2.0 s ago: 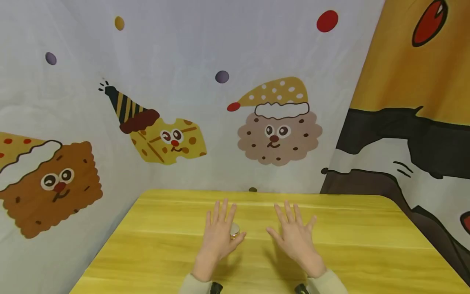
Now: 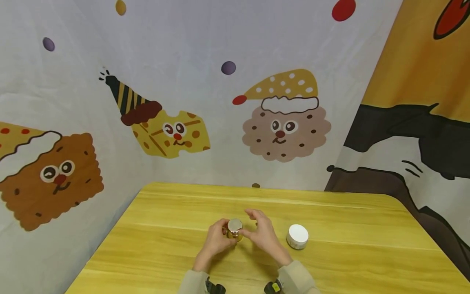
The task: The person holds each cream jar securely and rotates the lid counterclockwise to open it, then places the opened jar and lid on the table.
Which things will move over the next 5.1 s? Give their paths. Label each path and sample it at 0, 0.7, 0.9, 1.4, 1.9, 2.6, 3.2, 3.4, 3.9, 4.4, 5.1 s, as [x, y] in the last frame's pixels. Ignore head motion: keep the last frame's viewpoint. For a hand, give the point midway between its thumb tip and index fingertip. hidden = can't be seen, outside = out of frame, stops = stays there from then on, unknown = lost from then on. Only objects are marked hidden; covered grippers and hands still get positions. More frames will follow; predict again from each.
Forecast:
small gold cream jar: [234, 234] [235, 234] [235, 234] [239, 227] [247, 220] [269, 217] [271, 221] stops
gold lid with white lining: [235, 225] [235, 226] [235, 226] [240, 220] [249, 213] [272, 208] [275, 211] stops
left hand: [236, 234] [237, 236] [238, 235] [243, 228] [252, 221] [271, 218] [275, 221] stops
right hand: [243, 222] [247, 221] [248, 220] [252, 216] [261, 212] [273, 208] [273, 213] [272, 213] [272, 213] stops

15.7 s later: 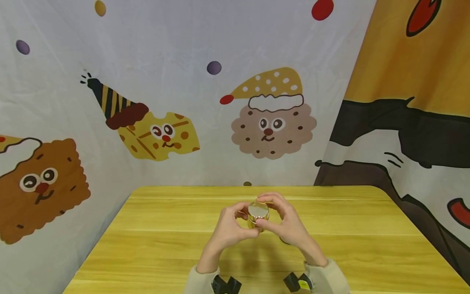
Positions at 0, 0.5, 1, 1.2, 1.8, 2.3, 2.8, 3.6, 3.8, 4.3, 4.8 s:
small gold cream jar: [256, 222] [254, 221] [244, 219] [238, 219] [229, 221] [225, 221] [224, 222] [220, 225] [219, 226] [217, 227] [215, 229]
gold lid with white lining: [258, 211] [260, 207] [270, 206] [277, 208] [300, 213] [323, 218] [333, 228] [339, 247] [338, 252] [338, 261] [338, 266]
left hand: [261, 219] [258, 220] [247, 221] [242, 222] [232, 225] [227, 226] [226, 227] [222, 230] [221, 231] [219, 231] [217, 235]
right hand: [258, 212] [260, 207] [271, 208] [279, 210] [302, 214] [324, 219] [333, 231] [335, 248] [335, 253] [334, 264] [333, 271]

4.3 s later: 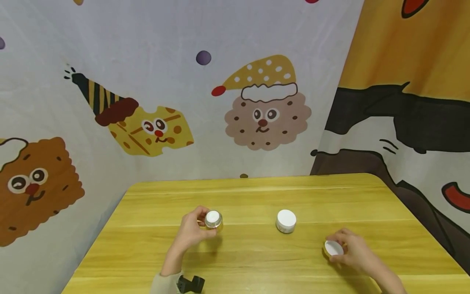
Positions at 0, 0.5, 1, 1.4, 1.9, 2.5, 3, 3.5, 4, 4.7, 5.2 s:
small gold cream jar: [213, 221] [211, 224] [210, 227] [210, 230] stops
left hand: [215, 225] [213, 229] [212, 232] [211, 234] [211, 236] [211, 236] [218, 221] [249, 213] [272, 214] [286, 223] [288, 224]

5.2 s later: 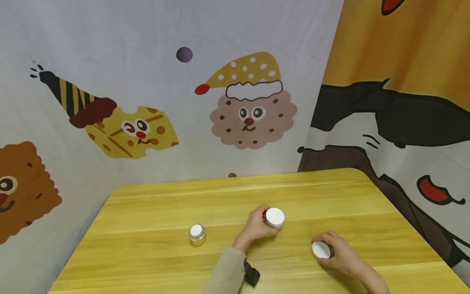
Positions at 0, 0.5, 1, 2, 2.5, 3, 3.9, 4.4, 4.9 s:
white cream jar with white lid: [274, 219] [273, 221] [266, 217] [252, 203] [250, 196] stops
left hand: [276, 222] [274, 223] [269, 220] [254, 205] [252, 199] stops
right hand: [316, 255] [316, 253] [316, 254] [308, 231] [288, 210] [271, 195] [248, 190] [249, 194] [248, 194]

